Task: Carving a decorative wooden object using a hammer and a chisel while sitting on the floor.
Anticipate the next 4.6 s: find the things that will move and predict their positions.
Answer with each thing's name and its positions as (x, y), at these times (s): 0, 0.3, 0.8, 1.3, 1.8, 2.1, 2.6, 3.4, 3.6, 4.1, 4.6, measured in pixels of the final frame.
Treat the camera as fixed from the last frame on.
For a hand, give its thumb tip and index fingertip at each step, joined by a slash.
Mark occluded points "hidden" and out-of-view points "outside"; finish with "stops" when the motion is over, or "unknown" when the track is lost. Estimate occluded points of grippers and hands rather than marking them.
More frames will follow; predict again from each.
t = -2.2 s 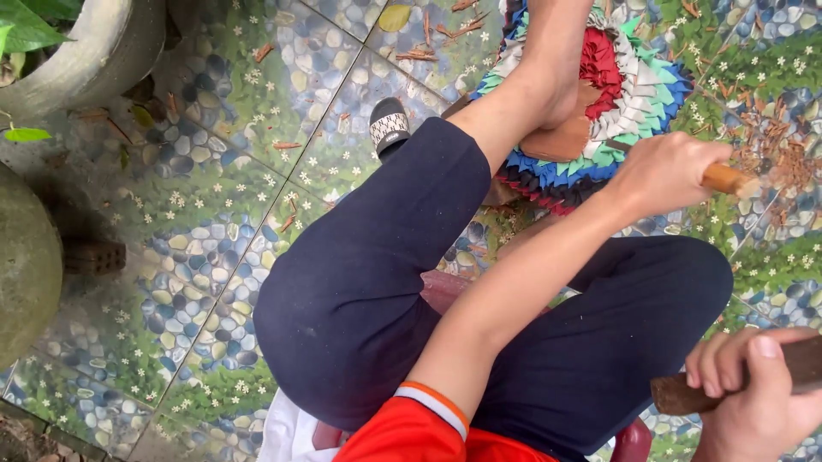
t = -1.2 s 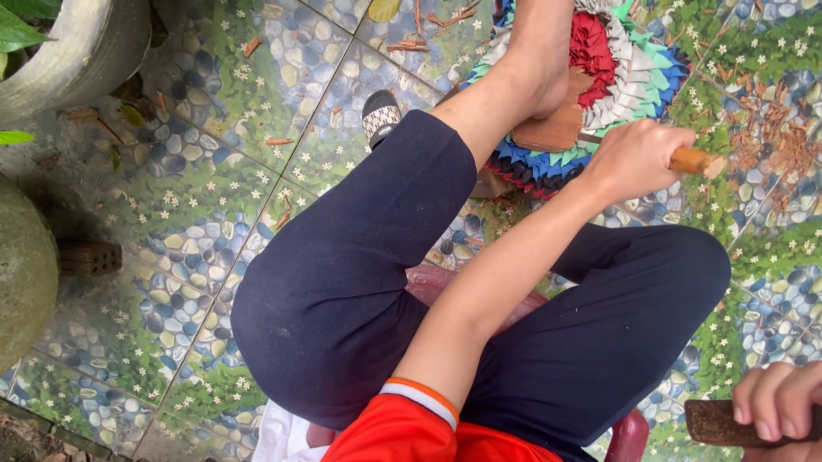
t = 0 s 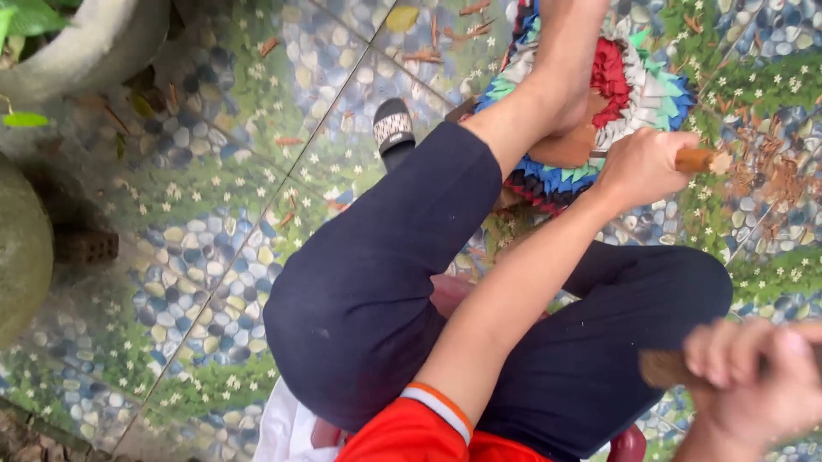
claw hammer with dark wooden handle: (758, 362) (754, 386) (767, 360) (752, 307) (732, 374) (779, 334) (786, 325) (732, 263) (784, 334) (729, 402) (771, 316)
chisel with orange wooden handle: (660, 158) (643, 148) (640, 142) (639, 159) (675, 219) (653, 183) (654, 175) (655, 158) (645, 164) (653, 163) (648, 169)
left hand: (680, 167)/(674, 174) (679, 154)/(657, 167) (679, 148)/(651, 162) (669, 164)/(663, 167) (689, 232)/(704, 223) (672, 187)/(668, 192) (668, 182)/(673, 184) (673, 166)/(663, 171) (679, 173)/(661, 180) (674, 174)/(670, 172) (666, 175)/(657, 179)
right hand: (736, 313)/(727, 343) outside (762, 309)/(758, 336) (688, 291)/(693, 311) (739, 331)/(742, 348) (720, 327)/(720, 339) (731, 325)/(731, 343) (658, 291)/(661, 297) (755, 335)/(753, 343) (813, 364)/(789, 390) (717, 329)/(715, 341)

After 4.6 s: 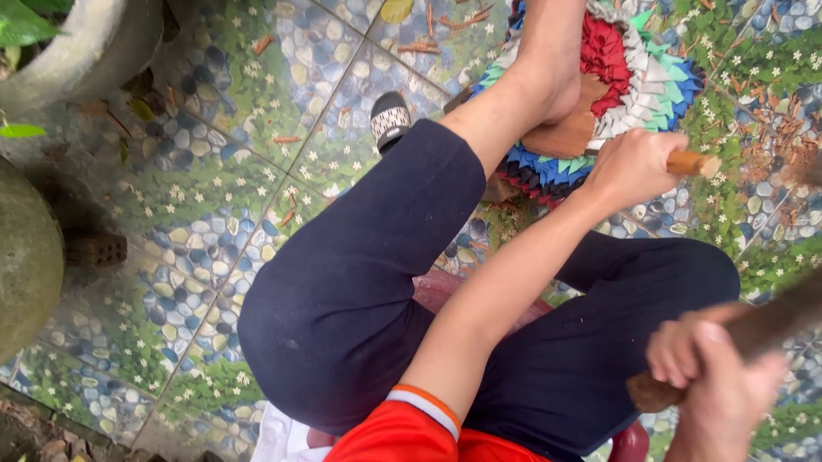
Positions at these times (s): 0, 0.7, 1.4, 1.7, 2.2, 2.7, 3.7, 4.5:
claw hammer with dark wooden handle: (777, 321) (732, 428) outside (795, 305) (799, 303) (795, 295) (785, 289) (768, 289)
chisel with orange wooden handle: (652, 159) (669, 171) (681, 216) (617, 214) (558, 147) (545, 153) (552, 157) (610, 217)
flat carved wooden piece: (566, 124) (566, 124) (566, 124) (566, 124) (566, 124) (572, 99) (617, 138) (650, 265)
left hand: (672, 165)/(661, 170) (687, 180)/(689, 178) (676, 218)/(686, 221) (624, 236)/(635, 236) (566, 150)/(577, 120) (566, 152)/(545, 111) (618, 177)/(588, 135) (657, 215)/(613, 252)
right hand: (719, 333)/(716, 345) (798, 450)/(806, 449) (777, 335)/(761, 355) (731, 302)/(723, 315) (726, 301)/(725, 309) (729, 297)/(721, 305) (720, 284)/(712, 296) (666, 302)/(684, 282)

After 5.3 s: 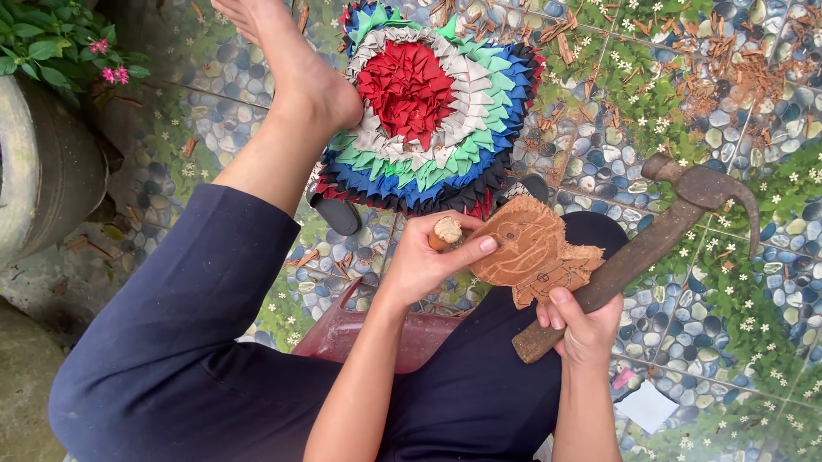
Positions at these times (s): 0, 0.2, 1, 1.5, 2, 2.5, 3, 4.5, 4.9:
claw hammer with dark wooden handle: (638, 257) (638, 256) (637, 256) (633, 254) (623, 247) (621, 249) (619, 256) (553, 164) (484, 171)
chisel with orange wooden handle: (441, 239) (439, 240) (440, 261) (493, 300) (466, 267) (468, 291) (401, 172) (420, 126) (400, 135)
flat carved wooden piece: (530, 253) (530, 253) (521, 259) (562, 261) (543, 258) (545, 257) (468, 124) (470, 106) (446, 118)
left hand: (496, 249)/(491, 232) (496, 250)/(494, 219) (487, 265)/(500, 237) (540, 295)/(557, 284) (520, 267)/(506, 224) (517, 314)/(534, 276) (425, 152)/(426, 119) (424, 130)/(439, 102) (397, 138)/(411, 124)
right hand: (551, 288)/(569, 272) (550, 290)/(570, 270) (565, 288)/(575, 254) (587, 280)/(569, 270) (557, 277)/(564, 287) (568, 272)/(565, 274) (572, 268)/(563, 266) (489, 212)/(499, 223) (470, 213)/(488, 232)

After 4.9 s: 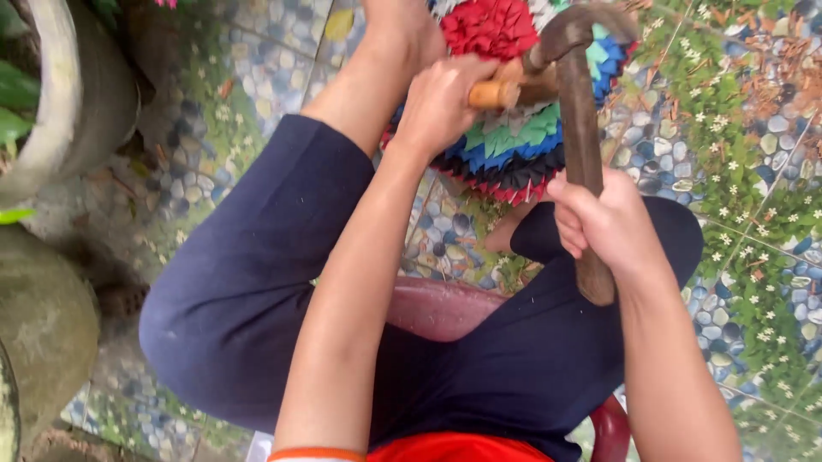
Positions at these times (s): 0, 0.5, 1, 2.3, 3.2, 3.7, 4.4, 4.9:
claw hammer with dark wooden handle: (581, 141) (580, 143) (583, 156) (617, 166) (614, 162) (693, 163) (611, 158) (575, 168)
chisel with orange wooden handle: (475, 96) (464, 106) (461, 129) (477, 122) (463, 116) (466, 114) (465, 121) (473, 120)
flat carved wooden piece: (529, 83) (525, 87) (525, 104) (540, 101) (525, 98) (528, 98) (527, 100) (520, 103)
left hand: (471, 100)/(491, 86) (492, 120)/(480, 103) (500, 130)/(487, 102) (503, 121)/(491, 96) (493, 122)/(479, 108) (495, 120)/(479, 110) (496, 123)/(486, 98) (502, 127)/(492, 100)
right hand: (556, 184)/(574, 206) (533, 190)/(542, 212) (529, 210)/(535, 239) (579, 191)/(591, 204) (594, 188)/(598, 204) (619, 183)/(614, 200) (577, 198)/(585, 213) (556, 201)/(568, 220)

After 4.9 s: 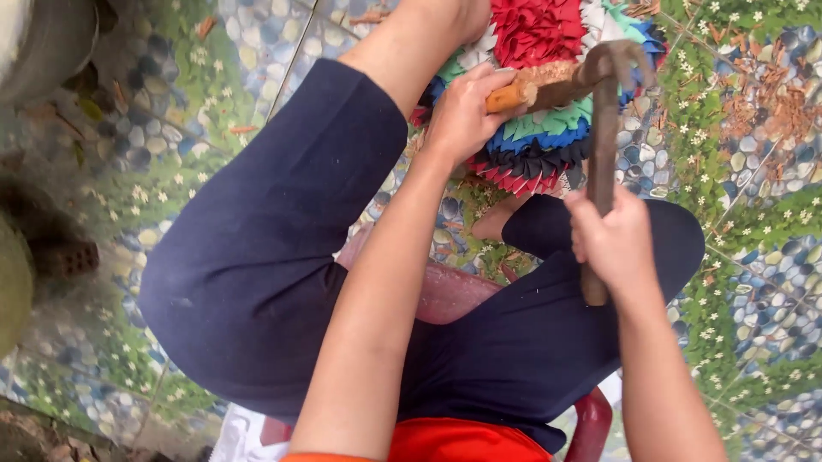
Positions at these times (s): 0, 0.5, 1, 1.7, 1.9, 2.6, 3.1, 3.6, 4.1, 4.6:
claw hammer with dark wooden handle: (602, 160) (737, 149) (669, 185) (666, 170) (677, 177) (716, 189) (668, 187) (627, 184) (673, 173) (665, 178)
chisel with orange wooden handle: (495, 100) (489, 104) (483, 92) (534, 89) (566, 103) (580, 134) (600, 154) (566, 170) (554, 132) (476, 122)
flat carved wooden piece: (546, 87) (558, 92) (548, 82) (644, 67) (666, 132) (617, 194) (594, 200) (550, 203) (610, 147) (484, 75)
left hand: (525, 110)/(517, 81) (521, 111)/(515, 80) (518, 93)/(491, 106) (585, 115)/(580, 84) (611, 132)/(611, 108) (611, 170)/(611, 158) (614, 186)/(634, 165) (582, 190)/(570, 181) (566, 142)/(571, 119) (484, 141)/(488, 106)
right hand: (578, 192)/(588, 212) (653, 179)/(674, 198) (649, 188)/(629, 185) (618, 188)/(616, 191) (675, 187)/(634, 191) (683, 254)/(642, 197) (577, 215)/(598, 209) (558, 221)/(584, 208) (630, 182)/(633, 163) (627, 184)/(627, 166)

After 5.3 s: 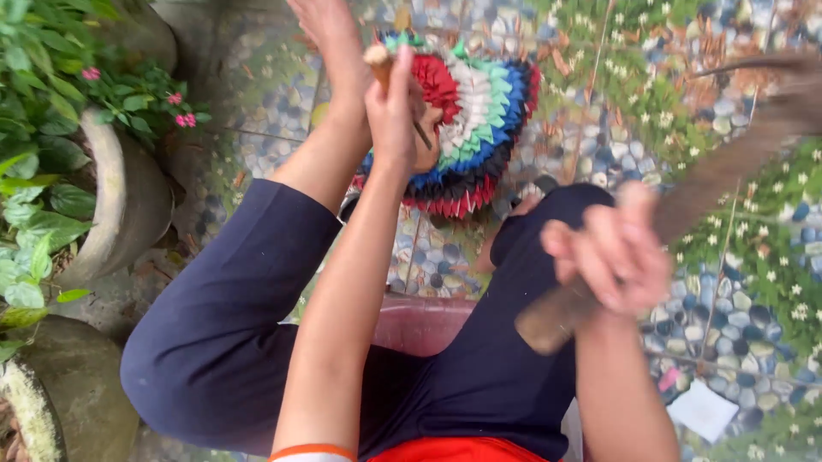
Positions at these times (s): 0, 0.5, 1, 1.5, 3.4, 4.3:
claw hammer with dark wooden handle: (694, 199) (632, 266) (581, 323) (617, 208) (583, 232) (553, 174)
chisel with orange wooden handle: (399, 99) (399, 94) (401, 96) (413, 105) (426, 97) (471, 120)
left hand: (407, 66)/(406, 100) (417, 62)/(403, 98) (423, 67)/(410, 105) (361, 40)/(347, 53) (377, 42)/(358, 62) (498, 100)/(497, 111)

